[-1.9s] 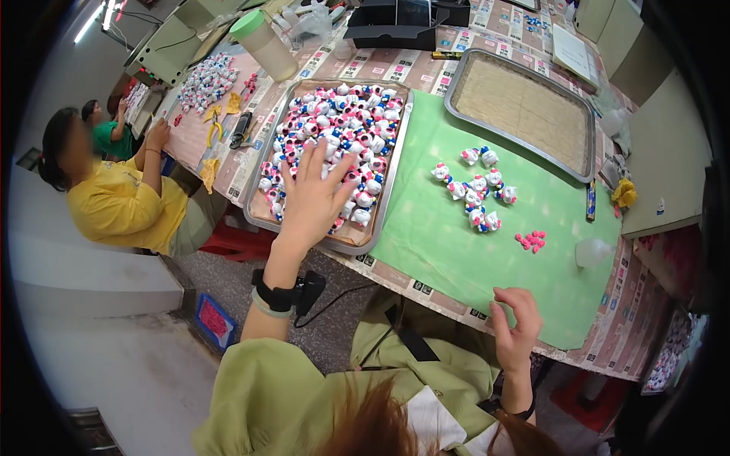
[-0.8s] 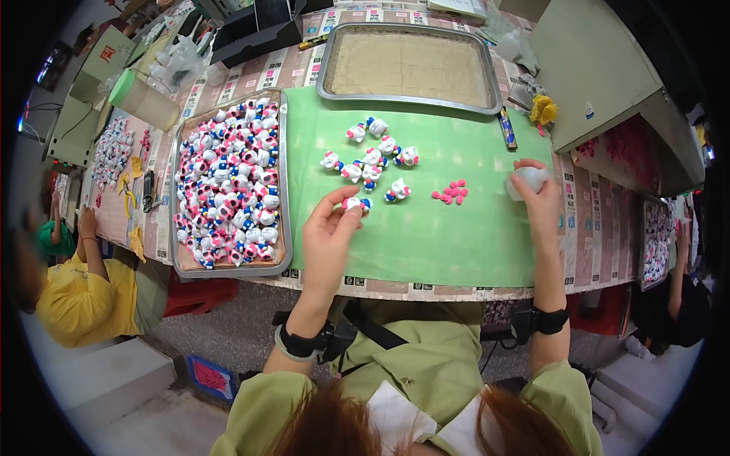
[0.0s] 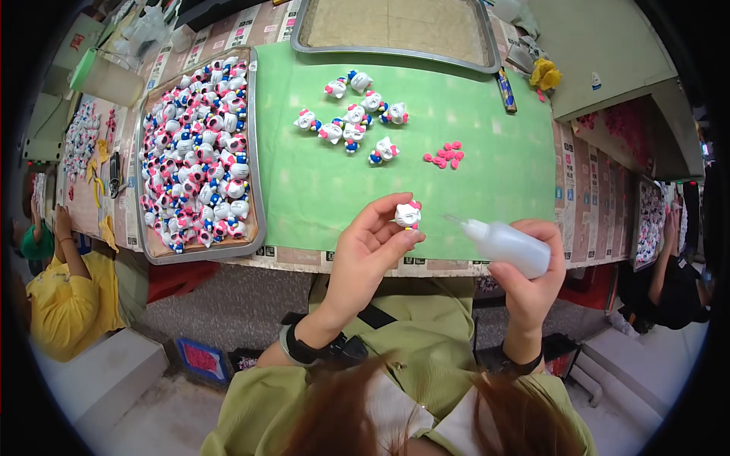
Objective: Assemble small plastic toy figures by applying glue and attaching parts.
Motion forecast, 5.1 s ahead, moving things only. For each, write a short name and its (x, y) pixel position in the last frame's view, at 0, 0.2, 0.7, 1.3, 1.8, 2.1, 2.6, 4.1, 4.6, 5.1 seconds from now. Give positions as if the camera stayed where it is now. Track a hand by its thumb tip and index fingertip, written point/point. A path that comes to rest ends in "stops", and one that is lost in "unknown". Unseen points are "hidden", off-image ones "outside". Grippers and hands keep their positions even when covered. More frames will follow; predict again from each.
translucent glue bottle: (510, 246) (512, 264) (497, 258) (492, 258) (505, 254) (503, 253) (536, 213) (519, 130) stops
white cat toy figure: (408, 215) (409, 217) (411, 219) (410, 220) (408, 219) (408, 219) (399, 214) (411, 216) (419, 220) (436, 249)
small pink plastic part: hidden hidden hidden hidden hidden hidden hidden (458, 184) (418, 225) (430, 258)
left hand: (412, 237)/(409, 197) (414, 238)/(409, 198) (415, 240)/(412, 202) (416, 242)/(411, 201) (411, 236)/(408, 199) (414, 237)/(409, 199) (403, 231)/(401, 197) (414, 232)/(413, 201) (421, 238)/(422, 205) (429, 262)/(435, 237)
right hand: (488, 265)/(513, 229) (480, 285)/(523, 246) (468, 278)/(509, 242) (463, 279)/(503, 242) (475, 273)/(514, 240) (473, 273)/(513, 240) (520, 214)/(540, 196) (468, 198)/(468, 189) (444, 242)/(434, 227) (443, 256)/(443, 237)

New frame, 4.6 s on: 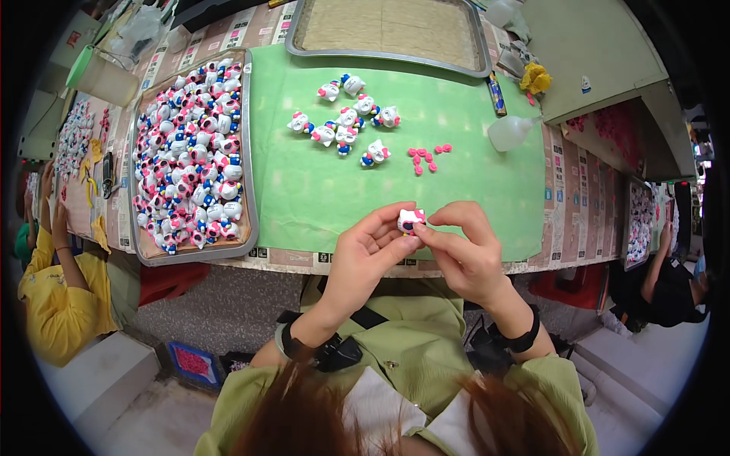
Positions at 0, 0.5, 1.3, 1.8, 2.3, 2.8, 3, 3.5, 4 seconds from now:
translucent glue bottle: (510, 133) (510, 133) (510, 133) (510, 133) (510, 133) (528, 165) (495, 214) (505, 259) (489, 269)
white cat toy figure: (411, 221) (427, 250) (417, 236) (416, 236) hidden hidden hidden hidden hidden
white cat toy figure: (323, 135) (323, 135) (323, 135) (323, 135) (323, 135) (336, 168) (385, 206) (406, 221) (406, 225)
small pink plastic part: (409, 226) (422, 258) hidden hidden hidden hidden hidden hidden hidden
left hand: (412, 239)/(414, 206) (420, 262)/(427, 237) (407, 238)/(424, 211) (404, 233)/(412, 211) (307, 151)/(298, 123) (338, 176)/(339, 158) (382, 215)/(385, 188) (413, 240)/(402, 200) (416, 245)/(407, 208)
right hand: (435, 243)/(425, 228) (434, 256)/(434, 237) (418, 256)/(429, 227) (418, 255)/(428, 229) (523, 160)/(556, 138) (515, 167)/(520, 141) (488, 225)/(492, 193) (473, 279)/(517, 242) (455, 288)/(499, 254)

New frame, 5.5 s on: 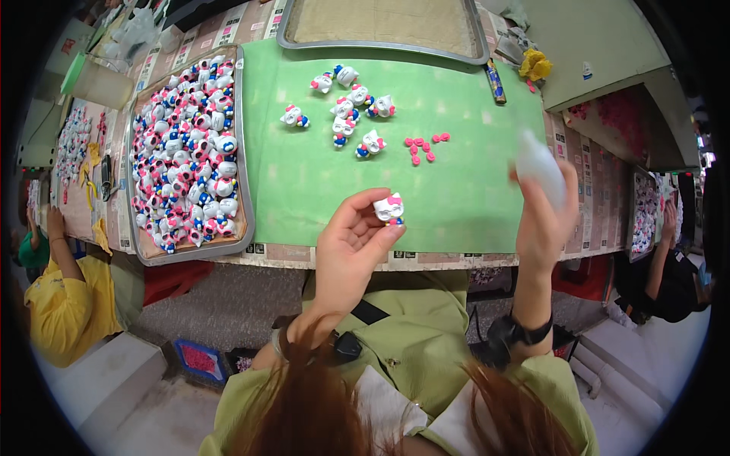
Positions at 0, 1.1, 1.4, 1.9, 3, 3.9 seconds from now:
translucent glue bottle: (538, 171) (505, 115) stops
white cat toy figure: (390, 210) (428, 224) (432, 229) (425, 221) (437, 241) (415, 230)
small pink plastic part: hidden (422, 195) (426, 198) (424, 224) hidden hidden
left hand: (399, 227)/(387, 191) (430, 243)/(432, 210) (430, 248)/(433, 210) (426, 236)/(424, 202) (425, 252)/(432, 227) (405, 227)/(420, 211)
right hand: (523, 176)/(542, 163) (436, 200)/(433, 192) (442, 208)/(437, 193) (450, 239)/(436, 221) (435, 253)/(442, 228) (419, 245)/(428, 223)

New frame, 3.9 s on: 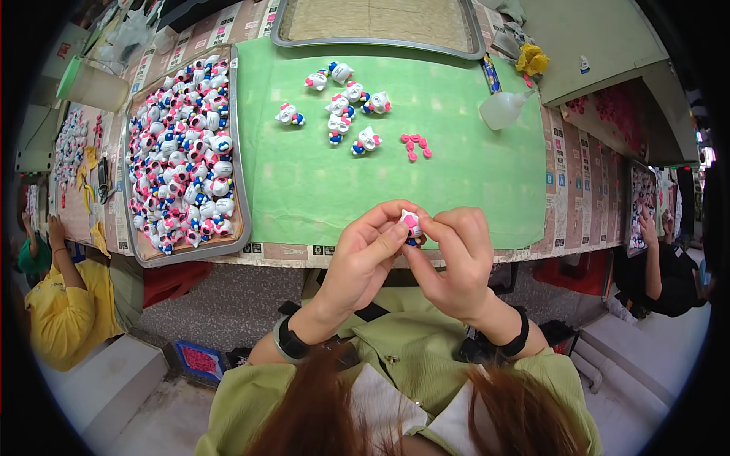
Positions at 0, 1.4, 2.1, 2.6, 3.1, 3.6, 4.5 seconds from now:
white cat toy figure: (412, 227) (414, 239) (420, 247) (412, 227) (415, 232) stops
left hand: (402, 225)/(417, 208) (403, 241)/(411, 218) (406, 249)/(421, 225) (411, 245)/(405, 207) (413, 251)/(412, 216) (408, 248)/(408, 217) (409, 241)/(410, 214)
right hand: (416, 242)/(425, 220) (408, 267)/(429, 233) (405, 278)/(433, 240) (426, 243)/(435, 215) (436, 233)/(433, 221) (431, 230)/(428, 221) (433, 225)/(431, 218)

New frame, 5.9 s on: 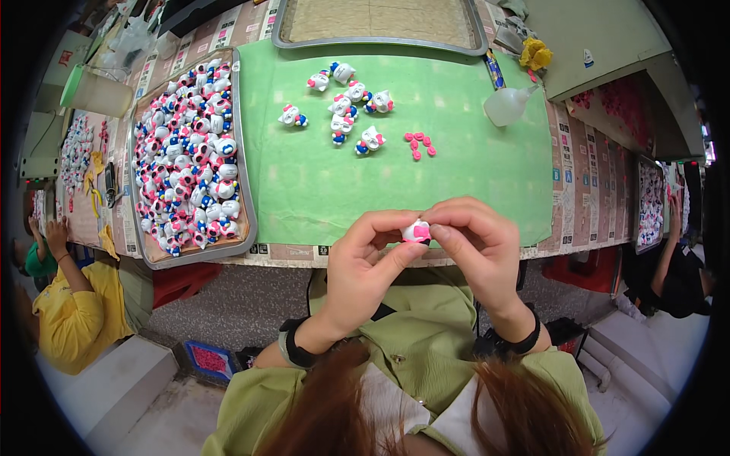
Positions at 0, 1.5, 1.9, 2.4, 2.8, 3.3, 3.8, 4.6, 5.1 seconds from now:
white cat toy figure: (417, 233) (416, 226) (411, 226) (409, 232) (413, 240) (412, 239) (411, 247) (415, 245) (409, 247)
left hand: (417, 247)/(413, 216) (410, 238)/(410, 206) (414, 248)/(397, 221) (411, 246)/(397, 238) (414, 252)/(401, 250) (417, 254)/(398, 251) (419, 259)/(401, 255) (419, 259)/(407, 255) (419, 258)/(404, 263)
right hand: (438, 228)/(429, 220) (432, 240)/(432, 216) (420, 249)/(430, 226) (412, 254)/(428, 241) (417, 257)/(432, 246) (416, 259)/(431, 248) (416, 265)/(430, 254) (421, 264)/(431, 252) (414, 268)/(432, 254)

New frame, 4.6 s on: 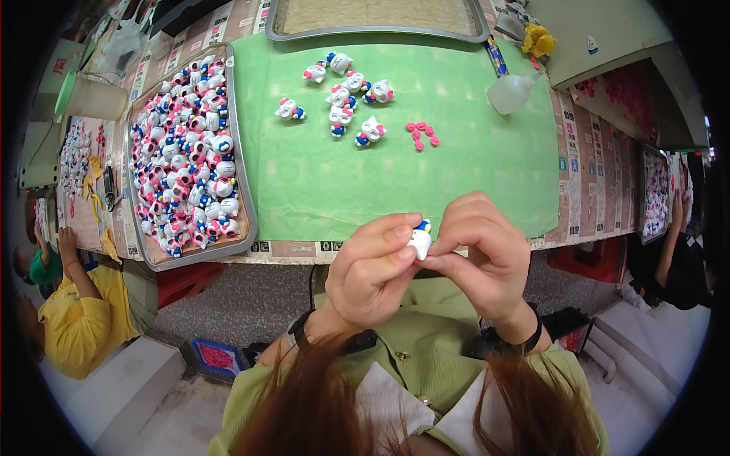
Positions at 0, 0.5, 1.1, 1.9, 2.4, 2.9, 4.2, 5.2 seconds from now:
white cat toy figure: (420, 239) (414, 242) (416, 243) (414, 234) (427, 226) (437, 229) (438, 227) (436, 218)
left hand: (425, 253)/(412, 251) (425, 253)/(409, 259) (419, 253)/(407, 258) (418, 245)/(408, 248) (416, 247)/(409, 213) (409, 234)/(416, 210) (411, 222)/(423, 207) (407, 216)/(411, 208)
right hand: (426, 260)/(437, 247) (420, 264)/(438, 250) (419, 265)/(434, 252) (419, 256)/(432, 244) (425, 249)/(433, 209) (429, 240)/(441, 209) (428, 238)/(443, 213) (435, 229)/(433, 196)

